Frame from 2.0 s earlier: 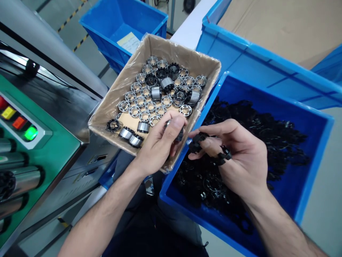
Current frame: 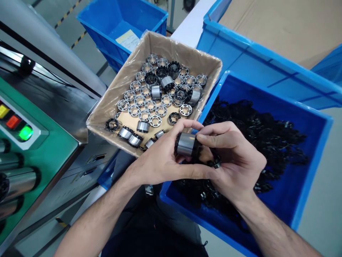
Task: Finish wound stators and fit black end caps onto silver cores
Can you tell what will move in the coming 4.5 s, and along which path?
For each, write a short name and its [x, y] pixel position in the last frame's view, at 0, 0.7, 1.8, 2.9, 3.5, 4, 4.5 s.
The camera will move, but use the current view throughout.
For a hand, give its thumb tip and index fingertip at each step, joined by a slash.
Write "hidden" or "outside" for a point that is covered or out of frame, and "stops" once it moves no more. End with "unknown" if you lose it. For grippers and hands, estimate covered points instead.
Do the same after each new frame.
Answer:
silver stator core: [185, 144] [171, 139] [193, 144] [183, 158] [184, 164] [173, 149] [181, 149]
silver stator core: hidden hidden [187, 121] [186, 139] [189, 143] [177, 131] [186, 126]
black plastic end cap: [216, 161] hidden [254, 138] [224, 174] [225, 173] [237, 170] [250, 182]
black plastic end cap: hidden hidden hidden [197, 142] [198, 144] [211, 142] [212, 142]
black plastic end cap: hidden hidden hidden [211, 147] [212, 148] [225, 146] [222, 146]
left hand: [220, 183]/[205, 131] [184, 143]/[181, 124] [208, 116]/[194, 122] [183, 121]/[200, 123] [190, 125]/[208, 123] [172, 105]/[187, 126] [194, 111]/[195, 120]
right hand: [185, 151]/[195, 146] [202, 140]/[204, 126] [236, 108]/[237, 105] [187, 150]/[209, 162] [186, 156]/[206, 162] [189, 155]/[220, 160] [197, 152]/[211, 154]

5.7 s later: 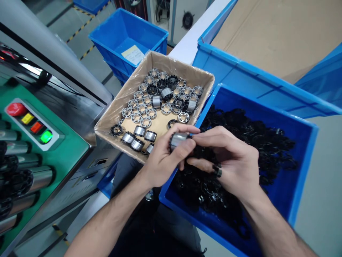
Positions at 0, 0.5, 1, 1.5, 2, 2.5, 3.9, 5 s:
silver stator core: [179, 141] [150, 131] [179, 140] [180, 141] [180, 143] [179, 143] [183, 139] hidden
black plastic end cap: [217, 171] [220, 168] [220, 169] [209, 168] [209, 169] [209, 167] [190, 139] hidden
black plastic end cap: [206, 153] [195, 144] [193, 145] [186, 143] [186, 145] [186, 144] hidden hidden
left hand: [192, 134]/[196, 133] [174, 131]/[164, 120] [175, 121]/[187, 140] [178, 125]/[195, 133] [178, 122]/[194, 135] [179, 126]/[194, 132] [182, 125]/[191, 132] [142, 117]/[150, 116]
right hand: [183, 158]/[191, 142] [182, 163]/[203, 151] [181, 158]/[194, 133] [180, 156]/[188, 135] [178, 157]/[187, 141] [180, 158]/[188, 140] [182, 152]/[192, 134] [203, 143]/[198, 140]

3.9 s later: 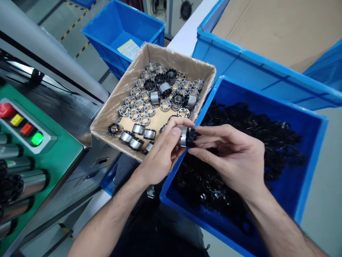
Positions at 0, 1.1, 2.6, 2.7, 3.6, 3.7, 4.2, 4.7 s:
silver stator core: hidden [148, 112] [180, 144] [185, 145] [185, 147] [185, 148] [185, 148] [174, 154]
black plastic end cap: hidden [203, 135] [190, 149] [195, 148] [192, 148] [192, 150] [195, 151] [186, 156]
black plastic end cap: hidden hidden [209, 145] [213, 144] [216, 155] [215, 155] [207, 153] [197, 151]
left hand: [182, 122]/[192, 129] [140, 115]/[149, 113] [181, 123]/[197, 125] [184, 126]/[200, 121] [187, 133]/[201, 125] [186, 133]/[201, 125] [195, 138]/[207, 137] [210, 173]/[192, 157]
right hand: [182, 151]/[193, 131] [205, 140]/[200, 137] [188, 143]/[193, 139] [185, 143]/[195, 139] [194, 140]/[194, 148] [194, 141]/[195, 147] [205, 140]/[193, 136] [197, 148]/[199, 139]

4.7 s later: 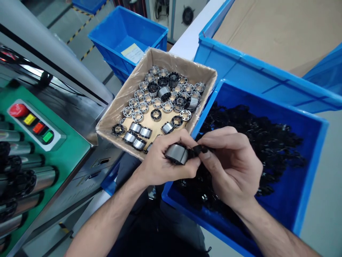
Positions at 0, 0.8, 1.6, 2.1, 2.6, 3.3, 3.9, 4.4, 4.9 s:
silver stator core: hidden [187, 139] [169, 138] [172, 127] [181, 140] [178, 140] [170, 140] [173, 131] [181, 137]
black plastic end cap: [199, 150] [194, 142] hidden hidden hidden hidden hidden hidden hidden
black plastic end cap: hidden hidden [196, 157] [212, 135] [193, 142] [186, 143] hidden hidden hidden
black plastic end cap: hidden hidden hidden [218, 139] [209, 162] [206, 166] [224, 149] [195, 143] [189, 138]
left hand: [211, 171]/[193, 156] [187, 129]/[199, 132] [179, 112]/[178, 111] [172, 114]/[180, 123] [183, 133]/[196, 126] [181, 132]/[195, 125] [184, 128]/[180, 138] [182, 120]/[185, 129] [181, 126]/[189, 129]
right hand: [198, 148]/[200, 138] [195, 139]/[192, 140] [193, 164]/[188, 156] [207, 138]/[204, 129] [182, 153]/[197, 153] [181, 153]/[185, 140] [202, 133]/[194, 123] [193, 148]/[199, 139] [185, 150]/[192, 130]

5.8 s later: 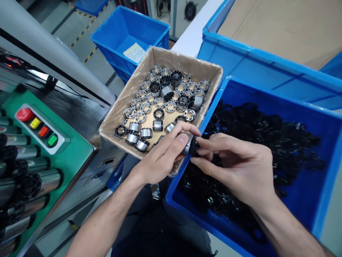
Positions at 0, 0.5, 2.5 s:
silver stator core: [187, 143] [166, 118] hidden
black plastic end cap: [194, 146] [160, 119] hidden
left hand: [188, 133]/[199, 136] [171, 123]/[170, 112] [120, 173]/[121, 177]
right hand: [189, 158]/[195, 146] [193, 143]/[201, 124] [154, 94]/[155, 86]

